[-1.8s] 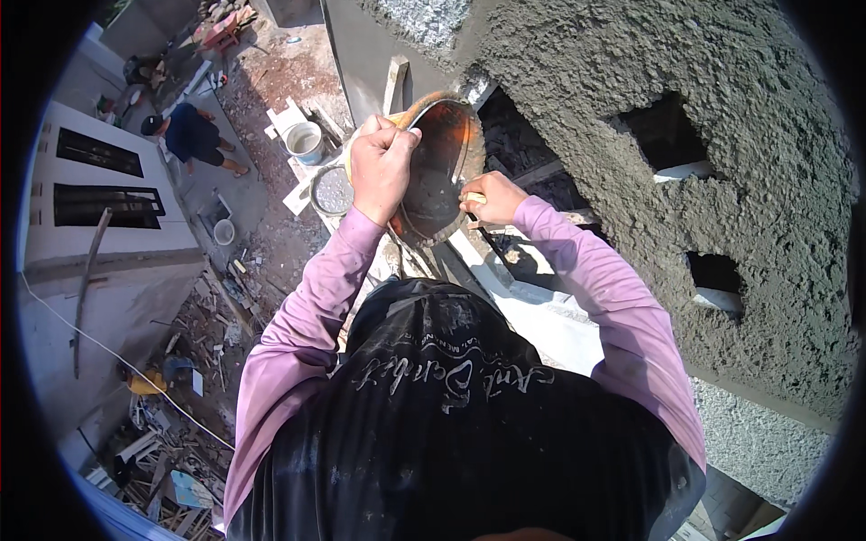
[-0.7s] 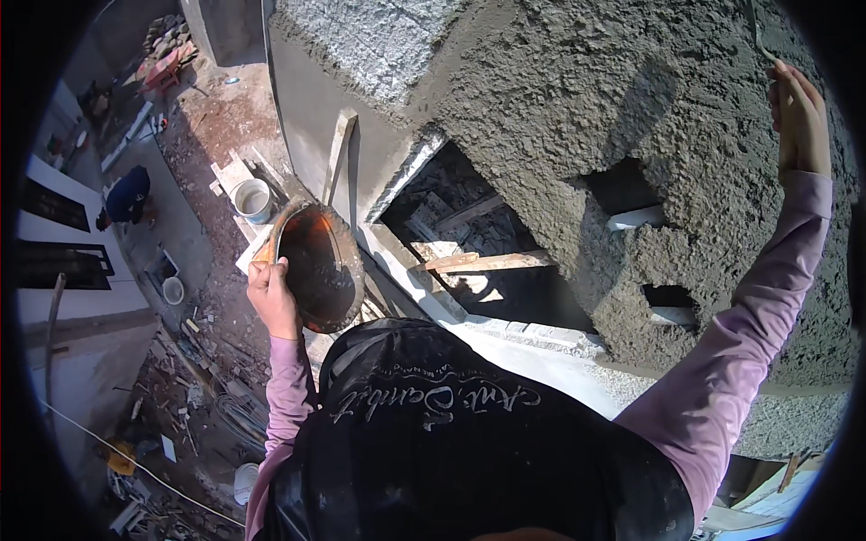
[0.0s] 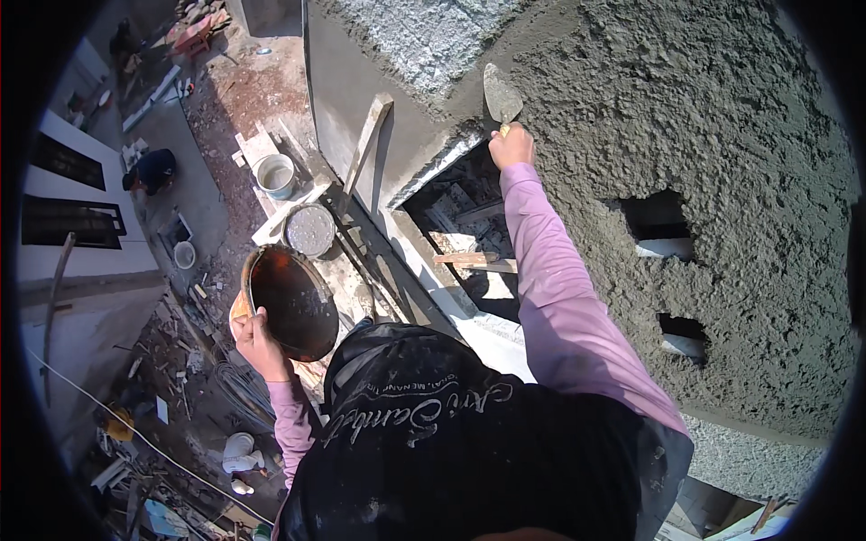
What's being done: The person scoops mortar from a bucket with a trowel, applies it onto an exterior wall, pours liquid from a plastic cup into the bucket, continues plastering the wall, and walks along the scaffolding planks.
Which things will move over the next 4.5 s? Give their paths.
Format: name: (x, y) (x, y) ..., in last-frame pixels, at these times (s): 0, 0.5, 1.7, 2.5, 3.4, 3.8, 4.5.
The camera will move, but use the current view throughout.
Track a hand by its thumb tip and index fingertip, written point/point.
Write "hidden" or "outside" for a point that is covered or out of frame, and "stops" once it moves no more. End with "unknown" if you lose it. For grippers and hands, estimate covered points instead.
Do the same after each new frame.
orange mortar bucket: (288, 303) (305, 258) (507, 308) (485, 304) (423, 354) (507, 333) (410, 295)
wooden-handled trowel: (503, 111) (627, 53) (495, 301) (496, 309) (686, 305) (505, 317) (502, 278)
left hand: (260, 306)/(266, 322) (278, 260)/(279, 265) (498, 296)/(479, 315) (450, 290)/(446, 310) (393, 355)/(394, 367) (506, 333)/(485, 355) (349, 292)/(358, 311)
right hand: (496, 130)/(507, 129) (617, 63)/(627, 68) (507, 324)/(508, 318) (503, 322)/(507, 318) (690, 325)/(683, 322) (515, 329)/(514, 317) (538, 306)/(547, 283)

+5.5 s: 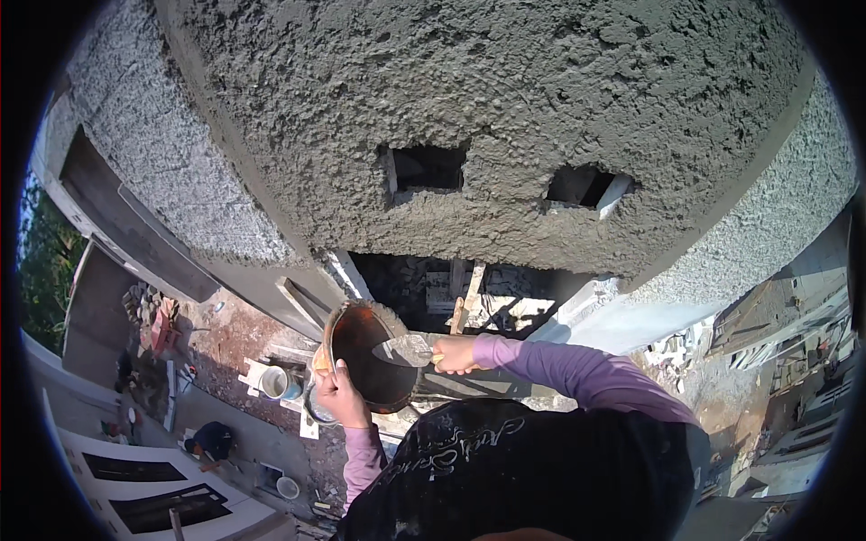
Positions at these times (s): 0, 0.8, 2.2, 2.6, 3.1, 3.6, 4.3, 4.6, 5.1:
orange mortar bucket: (365, 356) (384, 323) (430, 302) (346, 312) (291, 315) (329, 301) (366, 306) (373, 305) (373, 282)
wooden-handled trowel: (417, 353) (420, 327) (419, 340) (451, 279) (675, 331) (354, 334) (388, 328) (389, 344) (422, 340)
left hand: (341, 359)/(343, 385) (358, 321)/(345, 329) (396, 291)/(380, 298) (336, 293)/(325, 302) (279, 299)/(274, 289) (312, 302)/(317, 275) (343, 306)/(352, 280) (345, 310)/(355, 288) (343, 298)/(352, 274)
right hand: (437, 361)/(438, 361) (427, 353)/(430, 346) (425, 351)/(410, 349) (453, 307)/(439, 286) (647, 233)/(671, 268) (359, 348)/(364, 346) (381, 357)/(386, 354) (382, 362)/(385, 355) (401, 360)/(406, 357)

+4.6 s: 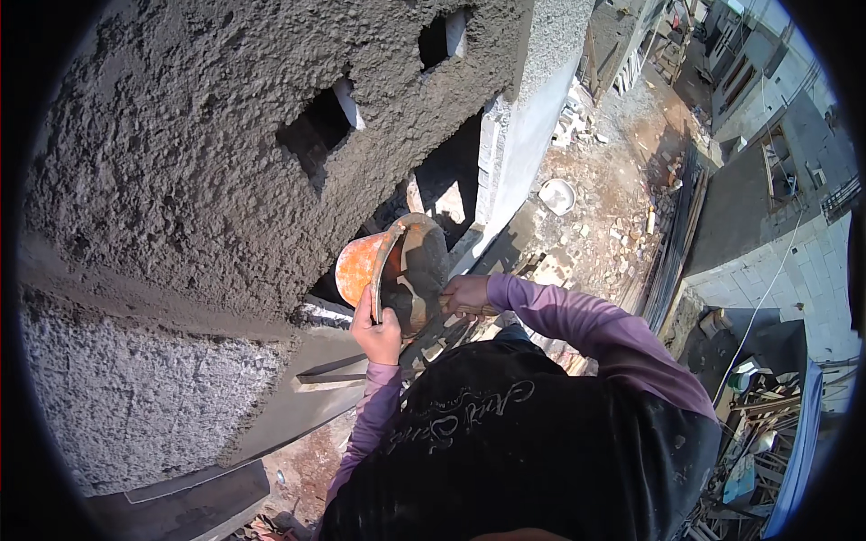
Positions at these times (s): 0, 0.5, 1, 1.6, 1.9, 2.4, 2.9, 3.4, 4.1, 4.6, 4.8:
orange mortar bucket: (396, 275) (382, 252) (412, 253) (339, 384) (335, 358) (394, 319) (449, 279) (510, 233) (514, 196) (514, 192) (507, 203)
wooden-handled trowel: (436, 293) (458, 251) (415, 286) (664, 56) (399, 113) (522, 218) (588, 346) (586, 251) (536, 223) (519, 200) (524, 193)
left hand: (384, 307)/(369, 283) (375, 295)/(359, 269) (375, 290)/(356, 264) (318, 405)/(298, 390) (316, 387)/(296, 373) (367, 335)/(351, 320) (426, 289)/(416, 269) (483, 232)/(478, 213) (487, 193)/(484, 168) (482, 198)/(478, 172) (478, 207)/(475, 180)
right hand: (449, 309)/(442, 305) (467, 280)/(462, 278) (435, 283)/(414, 299) (618, 47)/(633, 45) (420, 140)/(430, 120) (517, 248)/(521, 233) (580, 362)/(580, 362) (588, 274)/(588, 271) (552, 232)/(545, 217) (542, 232)/(539, 217) (532, 229)/(531, 208)

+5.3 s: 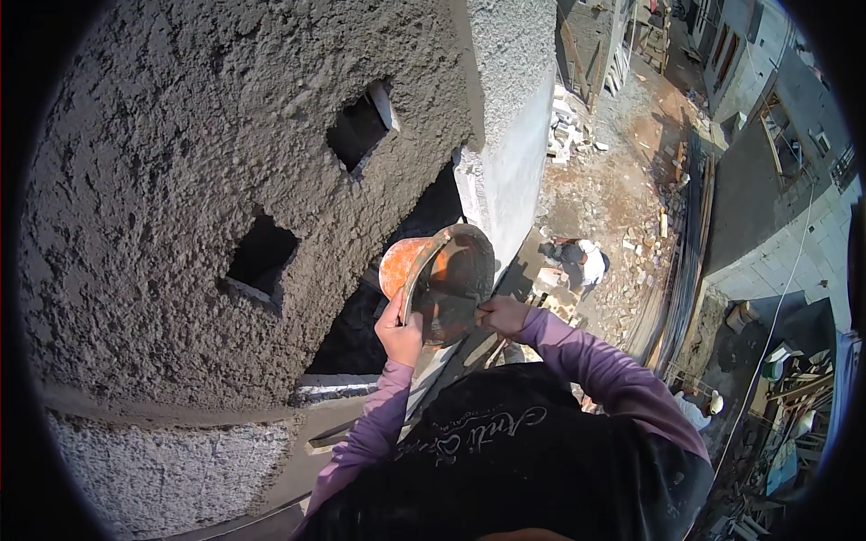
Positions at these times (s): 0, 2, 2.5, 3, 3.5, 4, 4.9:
orange mortar bucket: (440, 283) (346, 429) (405, 388) (553, 289) (457, 277) stops
wooden-handled trowel: (467, 306) (364, 416) (595, 398) (599, 373) (601, 348) (535, 285) (462, 383)
left hand: (414, 309)/(403, 284) (332, 450)/(317, 442) (382, 398)/(377, 378) (516, 287)/(518, 275) (519, 275)/(517, 266) (378, 504)/(382, 502) (471, 474)/(469, 475)
right hand: (482, 321)/(478, 312) (394, 419)/(383, 403) (587, 402)/(592, 404) (573, 447)/(572, 449) (593, 359)/(592, 364) (548, 286)/(550, 287) (477, 388)/(475, 382)

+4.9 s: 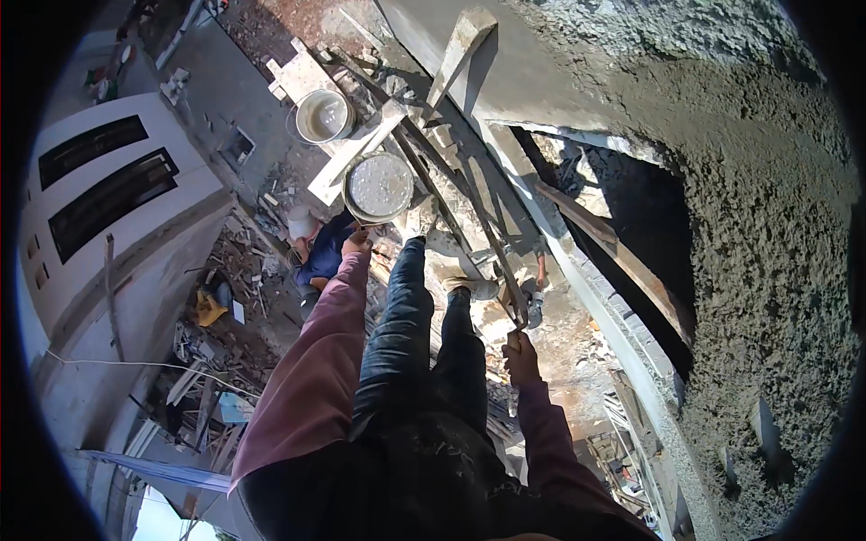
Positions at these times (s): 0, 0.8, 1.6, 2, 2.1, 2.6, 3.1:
wooden-handled trowel: (514, 314) (528, 331) (509, 311) (505, 355) (492, 367) (457, 378) (431, 375)
dark mortar bucket with wire handle: (377, 187) (402, 200) (367, 179) (421, 172) (441, 195) (505, 293) (506, 337)
left hand: (370, 235)/(368, 225) (386, 224)/(385, 226) (363, 164)/(364, 172) (427, 174)/(413, 181) (447, 209)/(431, 203) (500, 313)/(502, 303) (491, 351)/(500, 348)
right hand: (503, 340)/(508, 331) (510, 360)/(517, 353) (484, 340)/(486, 341) (477, 368)/(484, 368) (464, 374)/(468, 375) (440, 376)/(440, 378) (420, 371)/(416, 371)

